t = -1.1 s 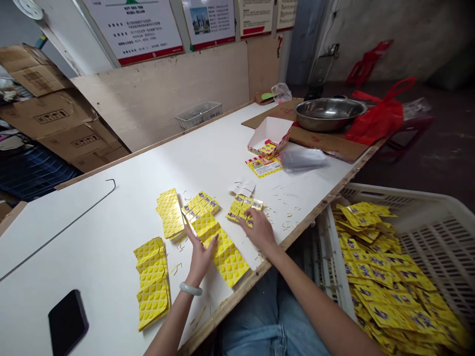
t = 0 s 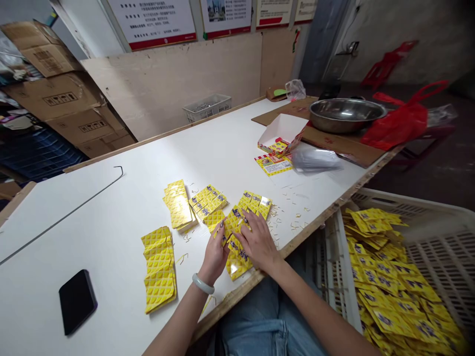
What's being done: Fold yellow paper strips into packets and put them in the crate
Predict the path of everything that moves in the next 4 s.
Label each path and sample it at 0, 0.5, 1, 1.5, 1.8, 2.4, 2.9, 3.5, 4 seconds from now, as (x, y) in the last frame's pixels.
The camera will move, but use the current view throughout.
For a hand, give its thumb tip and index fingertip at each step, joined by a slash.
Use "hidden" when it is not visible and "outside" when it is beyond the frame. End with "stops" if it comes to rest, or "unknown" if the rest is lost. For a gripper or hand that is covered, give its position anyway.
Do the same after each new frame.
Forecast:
yellow patterned paper strip: (226, 242) (229, 245) (231, 252) (232, 253) (231, 255) (224, 247) (227, 248) (227, 248) (230, 250)
yellow sheet with blue print: (239, 229) (249, 208) (253, 209) stops
left hand: (222, 227)/(229, 216) (223, 235)/(217, 222) (221, 235)/(222, 236) (221, 235)/(221, 238) (221, 235)/(221, 239) (229, 255)/(228, 259) (228, 255)/(226, 261) (228, 256)/(223, 264) (221, 244)/(215, 231)
right hand: (236, 236)/(240, 232) (247, 209)/(250, 201) (226, 235)/(222, 232) (223, 232)/(222, 231) (222, 225)/(224, 230) (235, 255)/(229, 248) (232, 254)/(230, 252) (227, 245)/(230, 248) (256, 211)/(265, 205)

